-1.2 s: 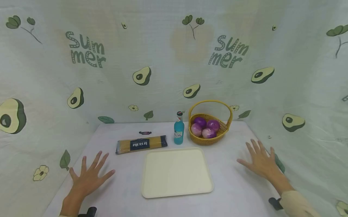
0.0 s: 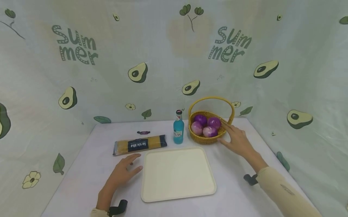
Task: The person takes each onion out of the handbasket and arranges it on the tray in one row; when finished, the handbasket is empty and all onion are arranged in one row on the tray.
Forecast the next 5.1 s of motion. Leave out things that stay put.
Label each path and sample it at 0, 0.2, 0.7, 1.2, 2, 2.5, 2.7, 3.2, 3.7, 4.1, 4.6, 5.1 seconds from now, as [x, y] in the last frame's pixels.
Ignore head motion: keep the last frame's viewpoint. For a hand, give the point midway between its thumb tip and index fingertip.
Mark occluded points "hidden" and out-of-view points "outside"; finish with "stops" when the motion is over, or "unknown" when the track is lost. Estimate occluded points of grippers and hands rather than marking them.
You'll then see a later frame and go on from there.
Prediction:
purple and white onion: [210, 132] [210, 132] [210, 132] [210, 132] [208, 131] [208, 128] [208, 127] [208, 127] [208, 129] [206, 131] [202, 133] [198, 136]
left hand: [141, 162] [143, 166] stops
right hand: [223, 132] [220, 131] [215, 129] [213, 129] [210, 130] [210, 127] [210, 126] [211, 126] [210, 128] [209, 130] [204, 134] [200, 136]

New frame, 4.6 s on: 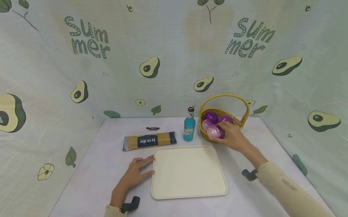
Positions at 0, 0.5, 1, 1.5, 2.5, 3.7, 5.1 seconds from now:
purple and white onion: [215, 133] [211, 136] [207, 137] [202, 139] [193, 143] [183, 145] [173, 148]
right hand: [217, 133] [213, 135] [207, 138] [202, 140] [193, 145] [183, 147] [172, 150]

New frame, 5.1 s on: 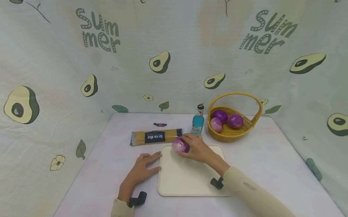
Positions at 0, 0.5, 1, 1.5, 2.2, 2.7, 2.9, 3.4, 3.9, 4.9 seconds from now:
purple and white onion: [181, 146] [176, 146] [173, 147] [170, 148] [168, 146] [165, 145] [167, 146] [168, 149] stops
right hand: [180, 148] [175, 148] [171, 148] [169, 149] [167, 146] [165, 145] [166, 145] [178, 145] [192, 141] [214, 131]

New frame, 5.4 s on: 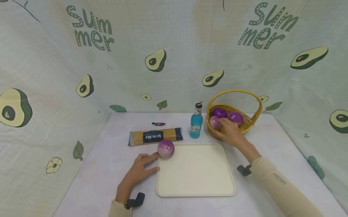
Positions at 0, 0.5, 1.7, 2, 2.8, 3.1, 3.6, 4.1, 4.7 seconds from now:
right hand: [217, 126] [220, 124] [219, 122] [220, 122] [224, 121] [224, 121] [224, 122] [224, 125] [221, 130]

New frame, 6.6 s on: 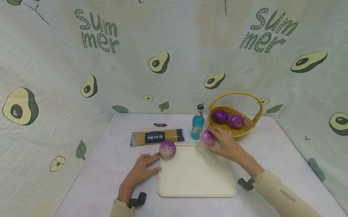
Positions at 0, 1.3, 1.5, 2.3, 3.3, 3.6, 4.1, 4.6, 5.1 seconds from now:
pale purple onion: [208, 138] [202, 141] [201, 142] [197, 144] [193, 146] [192, 146] [191, 147] [190, 148] [189, 149]
right hand: [210, 140] [204, 143] [203, 144] [198, 146] [194, 148] [193, 149] [193, 150] [192, 150] [190, 151]

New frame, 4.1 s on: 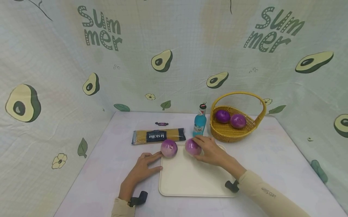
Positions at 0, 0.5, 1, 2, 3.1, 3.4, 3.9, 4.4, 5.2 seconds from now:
right hand: [195, 150] [193, 150] [191, 151] [195, 147] [222, 132] [228, 129] [237, 125] [240, 122] [241, 120]

